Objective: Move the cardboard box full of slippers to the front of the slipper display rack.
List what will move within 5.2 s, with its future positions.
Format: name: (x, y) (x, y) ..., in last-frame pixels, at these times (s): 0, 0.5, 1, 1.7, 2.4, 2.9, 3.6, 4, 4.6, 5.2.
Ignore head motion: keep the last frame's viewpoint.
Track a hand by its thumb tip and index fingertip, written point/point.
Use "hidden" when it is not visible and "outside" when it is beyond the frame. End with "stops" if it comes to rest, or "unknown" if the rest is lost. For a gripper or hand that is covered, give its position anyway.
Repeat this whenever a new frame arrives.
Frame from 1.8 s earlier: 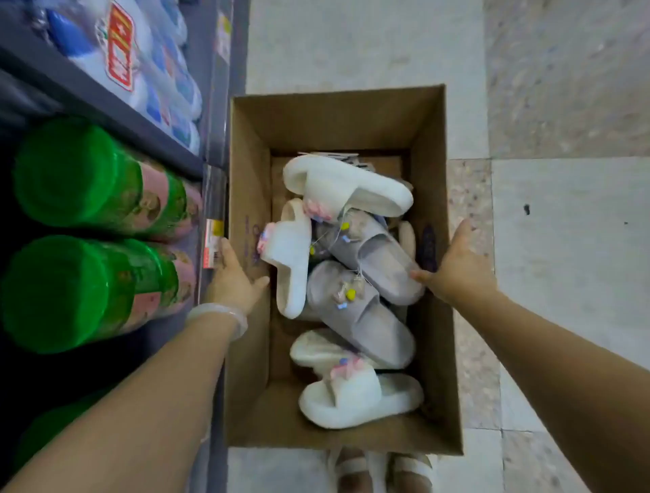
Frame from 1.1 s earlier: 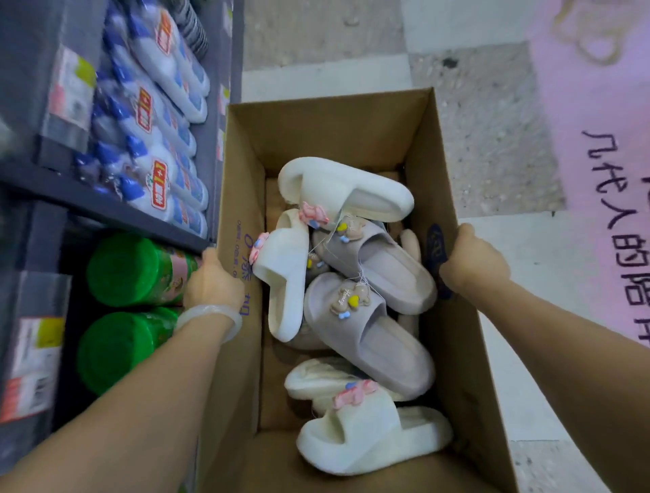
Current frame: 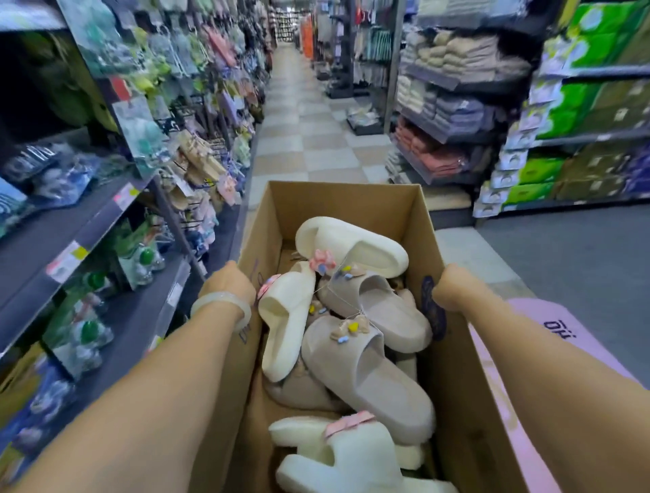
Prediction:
cardboard box: (345, 361) (322, 223) (311, 159) (302, 124) (301, 106) (299, 95) (288, 99) (286, 100) (286, 105) (288, 110)
pair of white slippers with pink horses: (320, 282) (300, 167) (297, 115) (292, 90) (292, 81) (290, 74) (279, 82) (278, 86) (284, 93) (287, 99)
left hand: (236, 286)/(232, 276) (255, 172)/(249, 173) (265, 119)/(262, 121) (271, 95)/(265, 95) (276, 83)/(273, 86) (276, 77)/(274, 79) (269, 85)/(266, 87) (273, 88)/(269, 89) (284, 93)/(283, 96) (293, 97)/(291, 100)
right hand: (434, 285)/(443, 286) (366, 169)/(368, 172) (341, 116)/(343, 119) (322, 91)/(324, 94) (314, 81)/(317, 84) (310, 75)/(312, 77) (294, 80)/(296, 81) (288, 83)/(289, 85) (286, 89)/(287, 90) (283, 92)/(282, 94)

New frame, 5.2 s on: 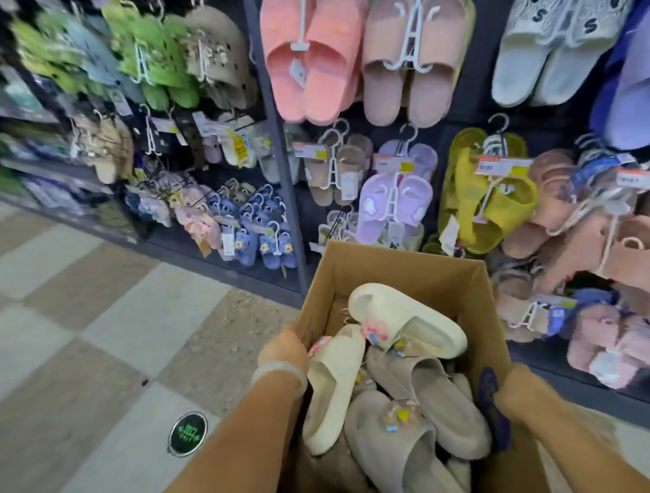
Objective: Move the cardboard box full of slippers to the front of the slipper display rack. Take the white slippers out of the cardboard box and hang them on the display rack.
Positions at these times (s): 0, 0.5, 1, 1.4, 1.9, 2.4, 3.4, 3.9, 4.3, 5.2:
cardboard box: (401, 386) (286, 351) (270, 356) (277, 357) (286, 359) stops
pair of white slippers with pink horses: (369, 351) (248, 320) (225, 323) (236, 335) (250, 337) (250, 337) (250, 337) (251, 351) (254, 355) (265, 348)
left hand: (297, 343)/(291, 333) (176, 348)/(171, 341) (190, 356)/(179, 363) (217, 371)/(210, 373) (259, 355)/(236, 356) (250, 320)/(239, 307) (224, 309)/(232, 301) (252, 314)/(255, 317) (253, 319)/(257, 316) (248, 351)/(254, 348)
right hand: (499, 374)/(515, 379) (337, 291)/(349, 288) (281, 282)/(285, 277) (284, 301)/(284, 292) (286, 321)/(289, 313) (275, 307)/(276, 296) (250, 315)/(257, 307) (246, 319)/(251, 320) (254, 333)/(254, 326) (272, 317)/(271, 310)

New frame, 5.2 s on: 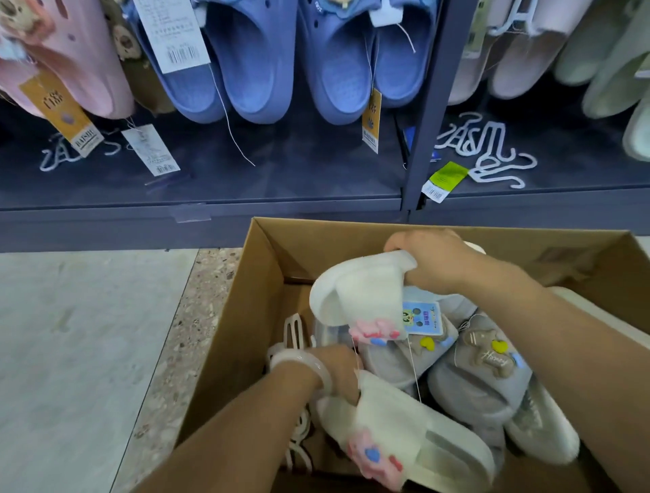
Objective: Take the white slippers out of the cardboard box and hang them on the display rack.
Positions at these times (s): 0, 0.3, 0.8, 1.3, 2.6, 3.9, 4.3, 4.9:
pair of white slippers with pink horses: (391, 361) (412, 288) (396, 337) (406, 336) (348, 304) (322, 241) stops
left hand: (356, 393)/(356, 375) (344, 293)/(346, 272) (369, 247)/(365, 260) (367, 248)/(361, 252) (326, 230)/(326, 239) (287, 187)/(291, 184) stops
right hand: (401, 269)/(380, 250) (436, 240)/(432, 226) (443, 305)/(446, 310) (445, 313)/(454, 311) (403, 306)/(404, 294) (265, 402)/(266, 348) (268, 404)/(270, 351) (279, 374)/(282, 360)

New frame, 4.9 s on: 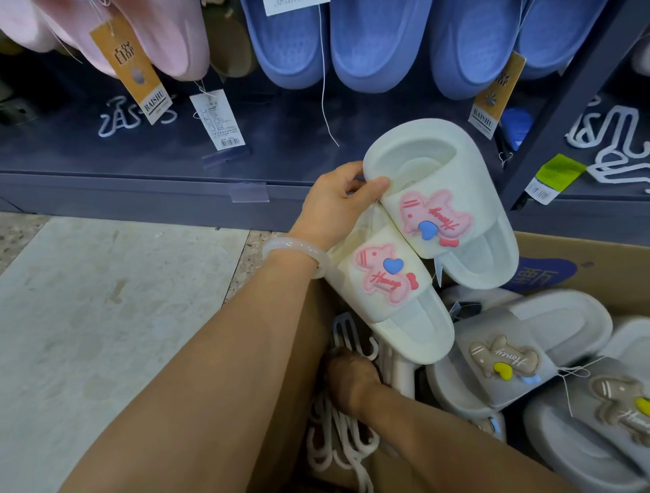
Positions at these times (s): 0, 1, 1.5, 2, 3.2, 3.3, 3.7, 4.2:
pair of white slippers with pink horses: (416, 244) (419, 242) (415, 250) (419, 260) (494, 251) (487, 253) (478, 254) (472, 263)
white plastic slipper hanger: hidden (358, 438) (399, 481) (396, 491) outside (646, 355) (595, 314) (601, 313)
left hand: (383, 178)/(386, 172) (385, 175)/(387, 170) (385, 179)/(387, 176) (391, 186)/(391, 184) (456, 159)/(457, 162) (451, 162)/(451, 168) (432, 161)/(432, 175) (437, 168)/(432, 184)
right hand: (335, 380)/(337, 363) (364, 405)/(347, 394) (378, 441)/(352, 397) outside outside/(628, 376) outside/(633, 361) (586, 313)/(594, 319) (588, 301)/(612, 328)

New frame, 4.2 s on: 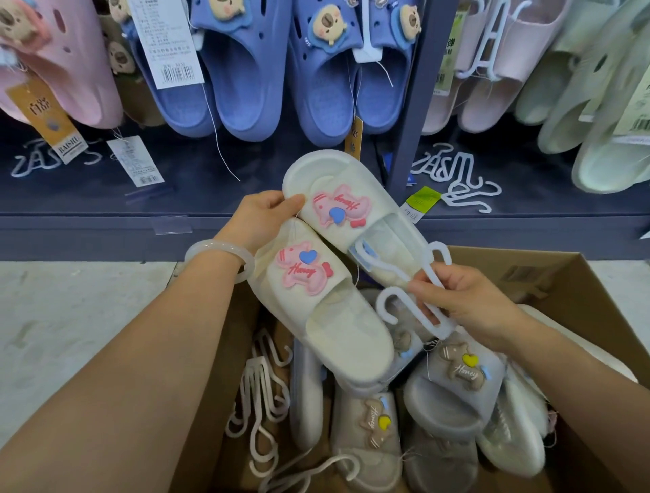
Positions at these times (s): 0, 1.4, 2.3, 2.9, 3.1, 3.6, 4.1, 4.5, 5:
pair of white slippers with pink horses: (340, 264) (354, 281) (344, 292) (364, 288) (365, 291) (365, 298) (373, 317) (377, 322) (370, 326)
white plastic slipper hanger: (409, 287) (359, 271) (326, 267) (365, 249) (362, 250) (356, 255) (373, 269) (374, 276) (366, 283)
left hand: (304, 194)/(306, 206) (322, 203)/(323, 216) (336, 220)/(323, 239) (330, 214)/(340, 202) (350, 199)/(354, 202) (342, 194)/(351, 210) (367, 213)/(365, 208) (374, 234)/(371, 220) (356, 222)/(364, 234)
right hand: (406, 280)/(417, 296) (367, 287)/(368, 302) (355, 301)/(352, 304) (382, 284)/(376, 281) (380, 288)/(375, 288) (368, 230)/(384, 203) (370, 219)/(368, 227) (364, 222)/(364, 230) (367, 244)/(373, 249)

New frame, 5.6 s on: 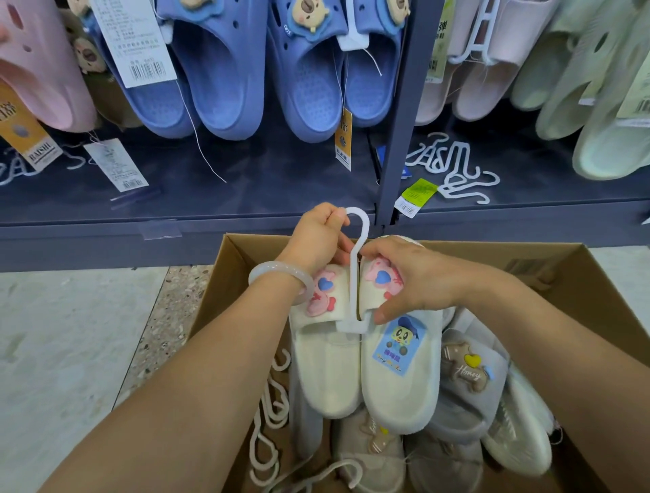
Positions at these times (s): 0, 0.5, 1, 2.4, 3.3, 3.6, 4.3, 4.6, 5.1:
pair of white slippers with pink horses: (366, 330) (370, 316) (358, 238) outside outside outside outside outside outside
white plastic slipper hanger: (354, 274) (361, 260) (354, 190) hidden hidden hidden hidden outside outside
left hand: (339, 209)/(348, 224) (351, 176)/(360, 196) (356, 142)/(361, 155) unknown
right hand: (369, 318)/(353, 251) (368, 192)/(369, 196) (380, 98)/(394, 121) unknown

